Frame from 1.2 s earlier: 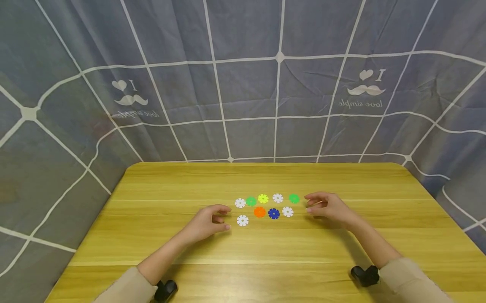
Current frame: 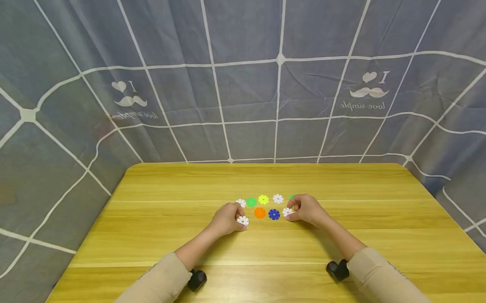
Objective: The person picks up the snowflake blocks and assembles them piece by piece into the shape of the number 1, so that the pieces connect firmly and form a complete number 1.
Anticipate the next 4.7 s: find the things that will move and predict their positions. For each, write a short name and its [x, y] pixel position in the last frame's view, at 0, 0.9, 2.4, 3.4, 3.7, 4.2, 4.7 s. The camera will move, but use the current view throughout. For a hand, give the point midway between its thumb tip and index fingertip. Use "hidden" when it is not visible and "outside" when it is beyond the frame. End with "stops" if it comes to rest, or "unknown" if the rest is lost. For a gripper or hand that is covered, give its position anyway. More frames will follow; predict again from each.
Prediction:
white snowflake block: [243, 221] [244, 221] [255, 231] stops
white snowflake block: [288, 213] [288, 211] [267, 227] [262, 228] [262, 226] stops
left hand: [242, 224] [243, 223] [254, 232] stops
right hand: [285, 214] [285, 212] [266, 227] [261, 232] [261, 231] [261, 227] [260, 222]

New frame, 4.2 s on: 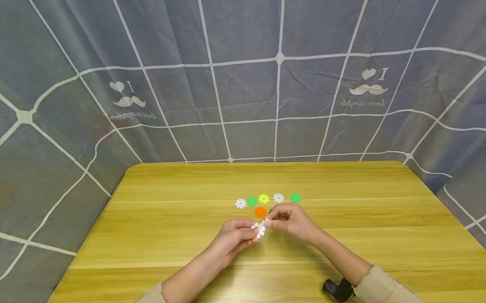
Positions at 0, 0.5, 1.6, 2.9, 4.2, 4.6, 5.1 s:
white snowflake block: [258, 230] [257, 229] [259, 242] [259, 244] [258, 242] stops
right hand: [263, 225] [262, 220] [259, 228] [271, 214] [292, 201] stops

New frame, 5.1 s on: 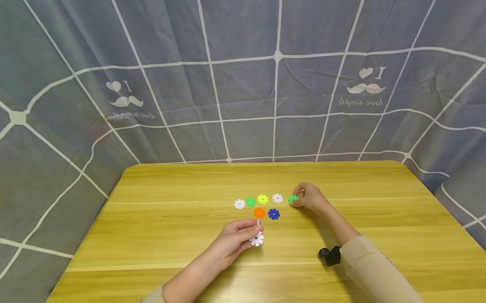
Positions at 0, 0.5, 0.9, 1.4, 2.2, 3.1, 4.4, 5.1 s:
green snowflake block: [293, 199] [289, 201] [272, 204] [263, 214] [262, 216] [260, 222] stops
right hand: [290, 201] [286, 199] [270, 203] [262, 211] [259, 212] [257, 219] [260, 217] [260, 215]

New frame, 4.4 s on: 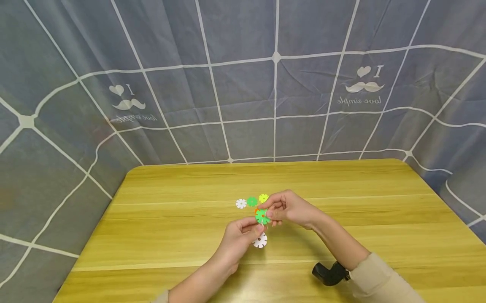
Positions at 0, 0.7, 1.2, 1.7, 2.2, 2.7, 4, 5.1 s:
right hand: [261, 215] [261, 214] [261, 215] [260, 219] [267, 213] [279, 207] [277, 199] [271, 201]

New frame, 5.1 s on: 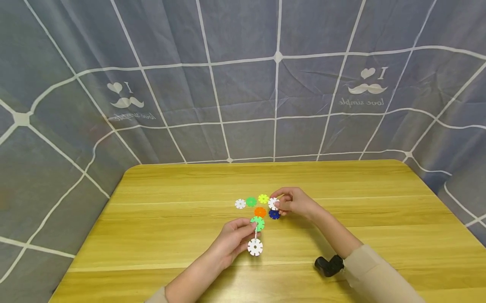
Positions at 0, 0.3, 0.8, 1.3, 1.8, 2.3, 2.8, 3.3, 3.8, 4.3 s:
white snowflake block: [255, 247] [257, 248] [255, 249] [255, 249] [253, 251] [255, 253] [250, 251] [255, 253] [254, 259] [256, 262]
white snowflake block: [256, 233] [257, 234] [258, 236] [258, 235] [256, 237] [257, 239] [253, 237] [258, 239] [257, 245] [257, 247]
green snowflake block: [257, 224] [259, 225] [260, 226] [261, 225] [259, 227] [260, 228] [257, 227] [260, 228] [260, 234] [260, 236]
white snowflake block: [273, 204] [269, 209] [265, 213] [264, 213] [262, 215] [261, 216] [258, 215] [262, 216] [262, 221] [261, 224]
right hand: [271, 202] [266, 208] [262, 212] [260, 212] [257, 213] [256, 215] [254, 214] [258, 215] [260, 219] [257, 222]

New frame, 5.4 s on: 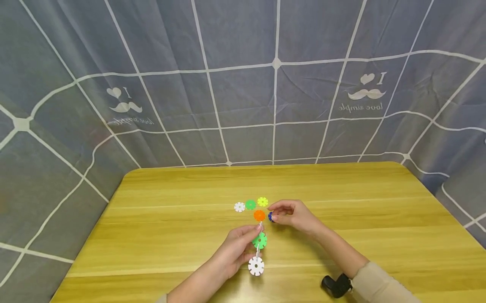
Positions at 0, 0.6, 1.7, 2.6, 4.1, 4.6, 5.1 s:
white snowflake block: [256, 266] [254, 267] [251, 268] [249, 269] [252, 266] [249, 269] [246, 270]
blue snowflake block: [272, 216] [272, 216] [275, 220] [275, 220] [263, 221] [261, 225] [261, 226]
right hand: [268, 214] [273, 215] [272, 222] [270, 219] [258, 217] [258, 222] [258, 223]

